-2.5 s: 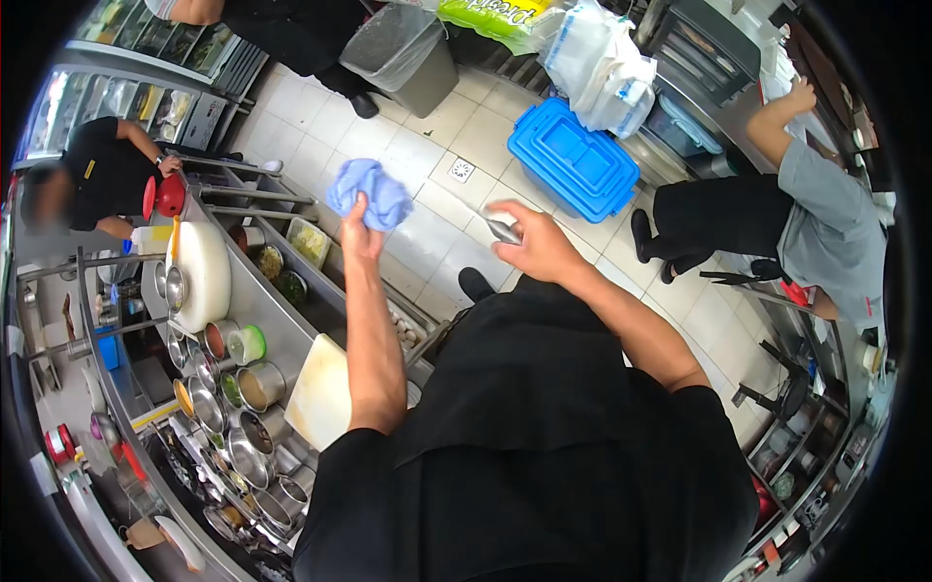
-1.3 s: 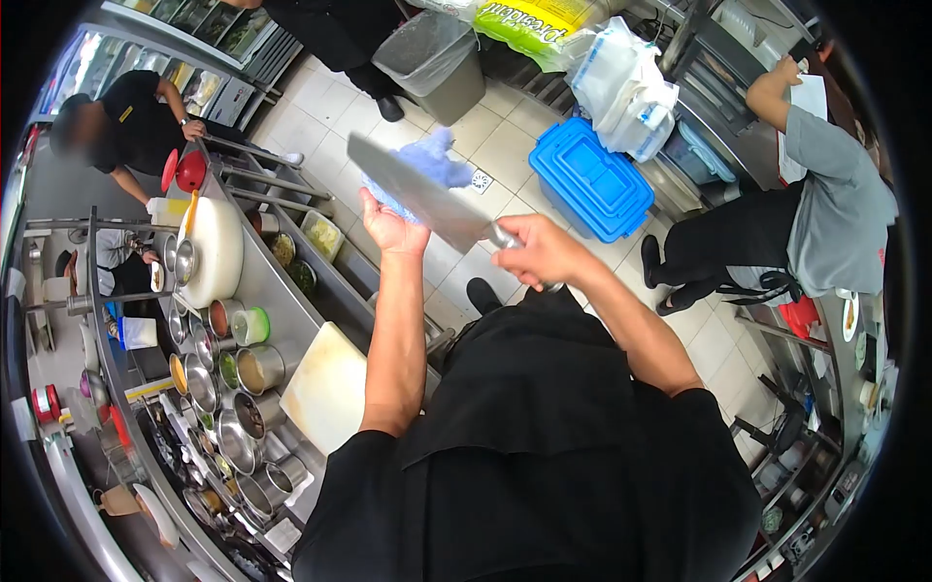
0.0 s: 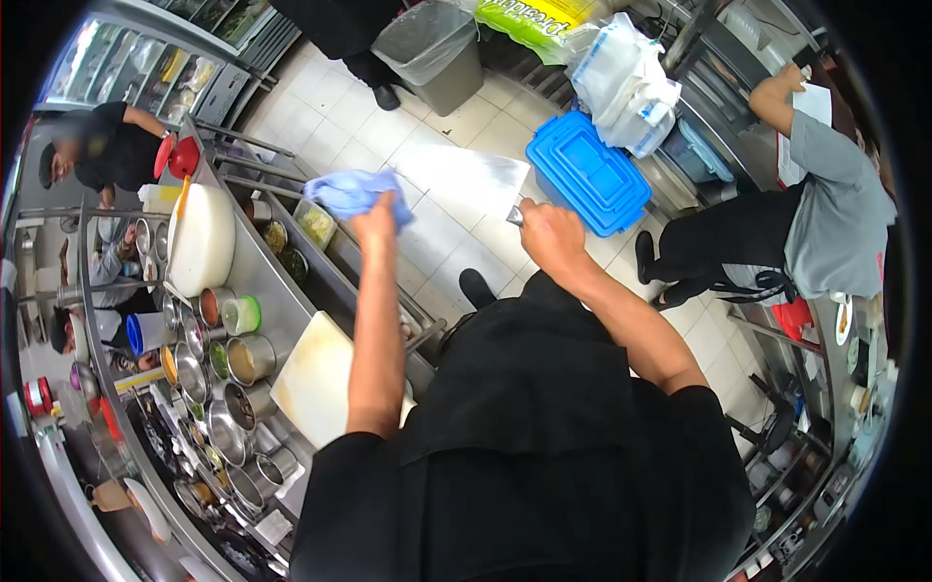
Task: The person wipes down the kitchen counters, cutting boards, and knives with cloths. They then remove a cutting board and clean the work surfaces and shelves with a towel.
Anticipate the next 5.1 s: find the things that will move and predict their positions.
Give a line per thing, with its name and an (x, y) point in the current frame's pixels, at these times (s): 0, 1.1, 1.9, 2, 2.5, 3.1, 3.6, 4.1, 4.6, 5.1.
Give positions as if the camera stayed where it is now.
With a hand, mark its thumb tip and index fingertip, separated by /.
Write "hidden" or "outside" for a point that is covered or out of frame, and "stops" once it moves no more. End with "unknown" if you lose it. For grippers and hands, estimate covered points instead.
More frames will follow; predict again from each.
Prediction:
blue cloth: (357, 195) (387, 170) (445, 193) (409, 194) (422, 247) (347, 242) (279, 240) (211, 256) (185, 260) (184, 258)
steel cleaver: (469, 180) (457, 234) (443, 166) (460, 180) (420, 188) (310, 398) stops
left hand: (392, 182)/(378, 173) (348, 184)/(377, 151) (450, 173)/(441, 165) (402, 171)/(401, 171) (422, 245)/(419, 250) (398, 292)/(404, 283) (281, 249)/(275, 256) (195, 259)/(197, 266) (188, 255)/(179, 260) (187, 254)/(179, 259)
right hand: (532, 214)/(533, 214) (521, 283)/(521, 279) (502, 205)/(498, 197) (511, 204)/(504, 197) (476, 228)/(471, 214) (316, 369)/(309, 362) (263, 234)/(268, 239) (203, 228)/(203, 230) (269, 148)/(279, 143) (283, 135)/(292, 127)

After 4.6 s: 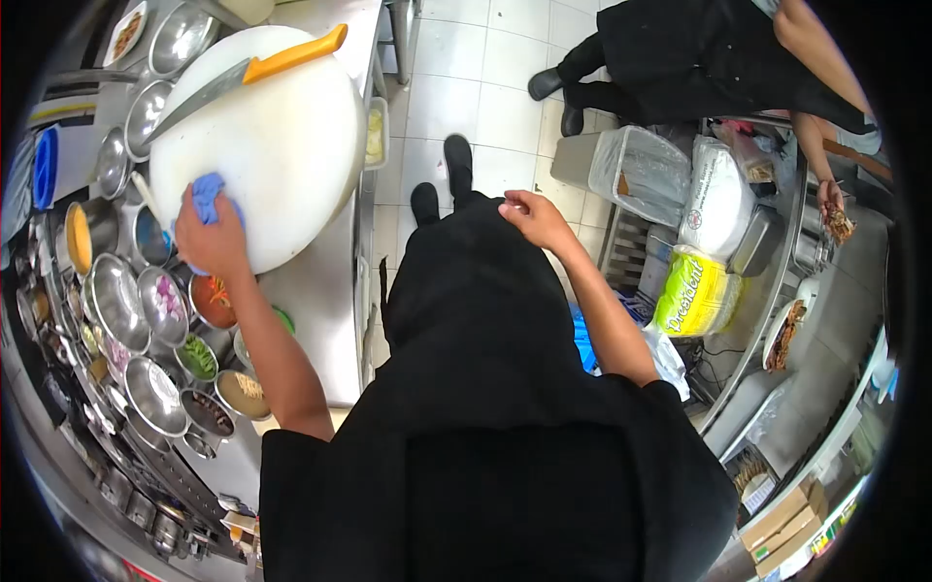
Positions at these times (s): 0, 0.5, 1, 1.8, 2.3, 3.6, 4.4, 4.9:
blue cloth: (208, 198) (209, 195) (195, 199) (223, 157) (199, 211) (169, 145) (296, 214) (304, 288)
yellow-handled knife: (245, 73) (245, 73) (245, 73) (260, 52) (459, 15) (561, 88) (506, 110) (419, 140)
left hand: (220, 191)/(194, 181) (218, 187)/(194, 180) (209, 194)/(189, 191) (258, 130)/(244, 112) (212, 214)/(190, 203) (180, 129)/(159, 131) (307, 213)/(287, 190) (326, 285)/(306, 280)
right hand: (500, 206)/(505, 190) (522, 203)/(532, 189) (501, 212)/(509, 201) (308, 63)/(266, 37) (536, 87)/(501, 31) (594, 151)/(580, 103) (544, 153)/(519, 111) (491, 161)/(451, 129)

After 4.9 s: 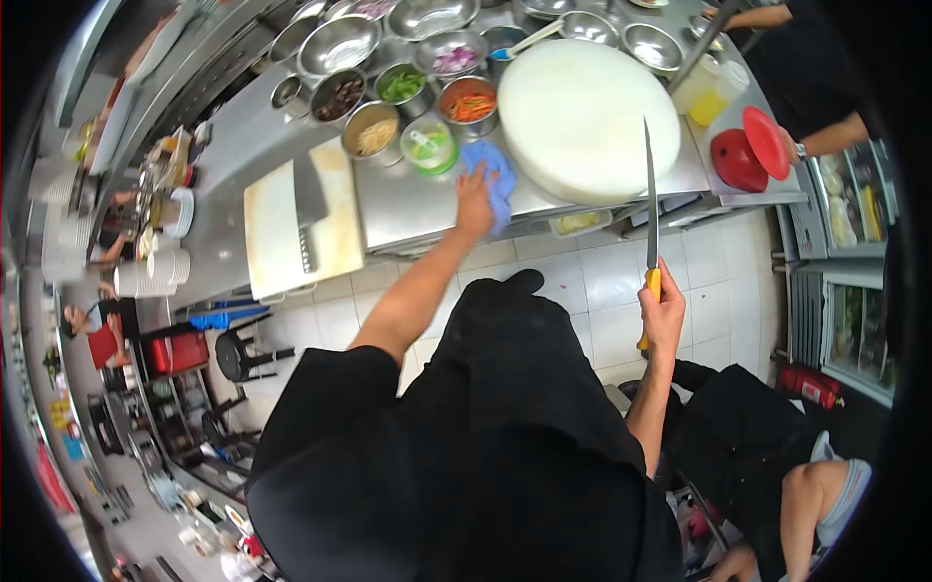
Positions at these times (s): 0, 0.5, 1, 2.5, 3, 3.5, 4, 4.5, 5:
blue cloth: (489, 178) (395, 202) (589, 220) (515, 214) (366, 300) (469, 308) (377, 331) (464, 352) (398, 262)
yellow-handled knife: (652, 233) (613, 166) (613, 103) (615, 131) (460, 297) (452, 285) (470, 310) (587, 114) (563, 123)
left hand: (495, 197)/(496, 179) (416, 213)/(412, 191) (581, 204)/(601, 205) (494, 220)/(499, 194) (352, 298)/(341, 300) (443, 323)/(436, 304) (357, 344)/(346, 353) (435, 353)/(427, 350) (371, 298)/(366, 272)
right hand: (646, 288)/(655, 256) (628, 216)/(631, 183) (597, 206)/(614, 182) (608, 191)/(619, 179) (532, 291)/(520, 272) (512, 286)/(503, 266) (539, 290)/(525, 274) (623, 142)/(626, 126) (400, 284)/(395, 277)

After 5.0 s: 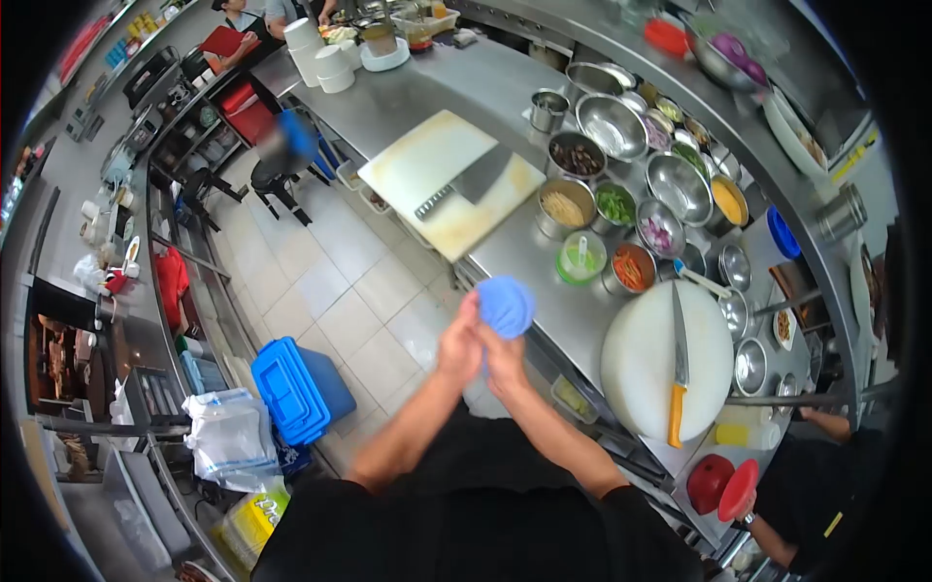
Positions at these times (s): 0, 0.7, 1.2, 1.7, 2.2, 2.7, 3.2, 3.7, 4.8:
blue cloth: (504, 307) (391, 116) (420, 95) (353, 66) (364, 83) (358, 162) (354, 94) (335, 88) (380, 122)
left hand: (469, 306)/(479, 285) (319, 325)/(309, 320) (307, 280)/(302, 281) (289, 208)/(289, 210) (274, 209)/(276, 211) (287, 186)/(289, 191) (282, 183)/(284, 186) (268, 221)/(271, 226) (323, 150)/(330, 150)
right hand: (487, 319)/(484, 308) (378, 114)/(389, 108) (402, 103)/(423, 92) (350, 66)/(358, 60) (367, 79)/(371, 77) (358, 162)/(368, 159) (339, 104)/(346, 96) (324, 103)/(323, 96) (360, 132)/(369, 127)

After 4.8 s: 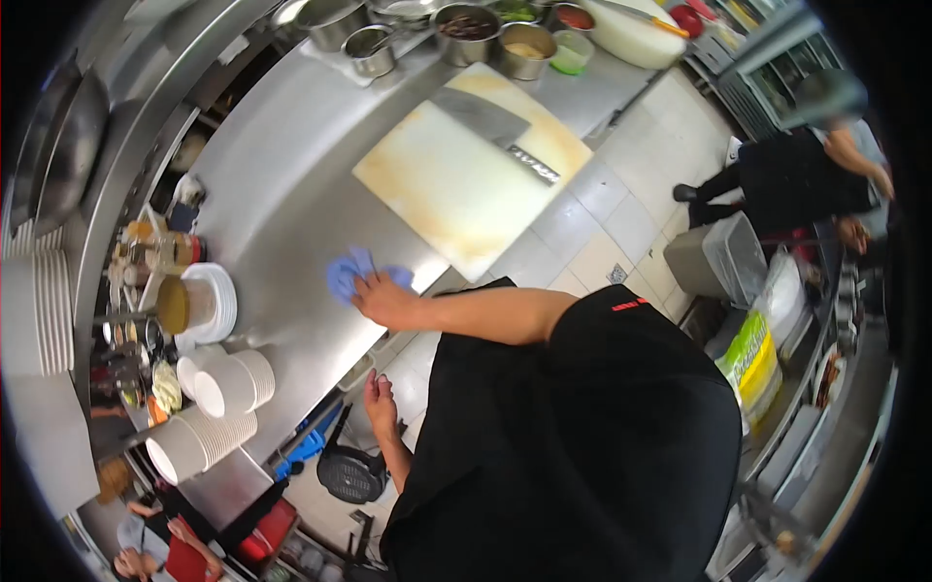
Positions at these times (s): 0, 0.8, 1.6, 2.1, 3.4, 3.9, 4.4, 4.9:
blue cloth: (357, 275) (383, 298) (464, 315) (443, 301) hidden (498, 226) (481, 215) (495, 246)
yellow-handled knife: (651, 19) (651, 19) (660, 27) (719, 21) hidden hidden hidden hidden
left hand: (386, 376)/(378, 369) (387, 312)/(377, 284) (465, 322)/(452, 303) (466, 306)/(438, 290) unknown
right hand: (372, 308)/(362, 295) (558, 121)/(564, 104) (674, 45)/(679, 39) (723, 43)/(713, 47) unknown

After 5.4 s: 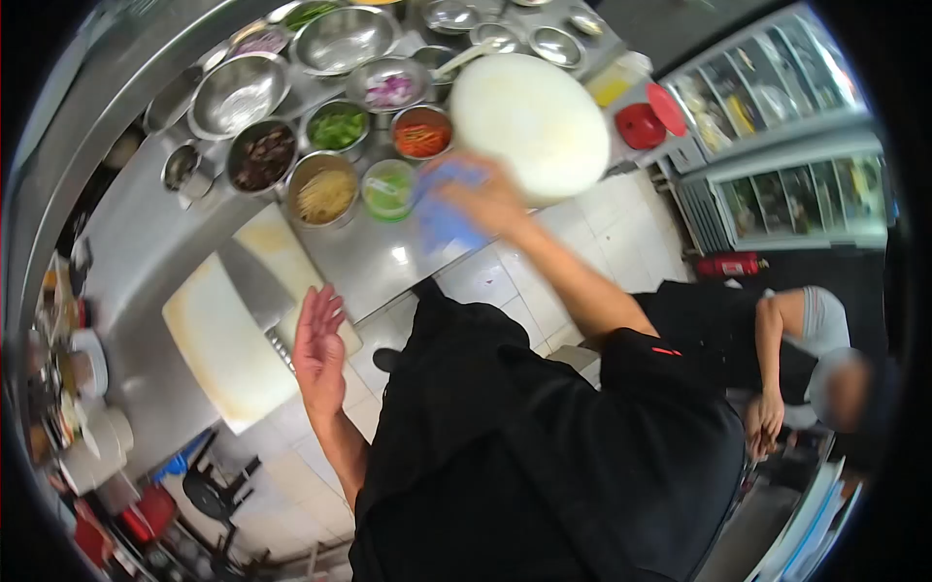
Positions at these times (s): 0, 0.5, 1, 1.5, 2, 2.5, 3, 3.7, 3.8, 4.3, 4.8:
steel cleaver: (255, 291) (255, 291) (264, 281) (538, 114) (538, 123) (538, 123) hidden hidden hidden hidden hidden
rectangular white cutting board: (255, 317) (255, 317) (255, 317) (255, 317) (239, 343) (227, 444) (277, 517) (234, 558) (222, 552) (165, 519) (158, 497)
left hand: (333, 328)/(315, 285) (288, 401)/(298, 400) (325, 369)/(324, 361) (296, 372)/(311, 353) (250, 379)/(264, 361) (258, 502)/(256, 478) (292, 549)/(284, 536) (241, 579)/(241, 572) (228, 573)/(227, 565) (171, 536)/(168, 530) (156, 508)/(158, 503)
right hand: (442, 189)/(430, 174) (394, 264)/(389, 237) (303, 333)/(282, 300) (537, 171)/(540, 141) (332, 308)/(319, 317) (250, 471)/(234, 449) (264, 537)/(260, 525) (216, 568)/(217, 560) (205, 561)/(208, 554) (134, 494)/(135, 486) (140, 469)/(145, 465)

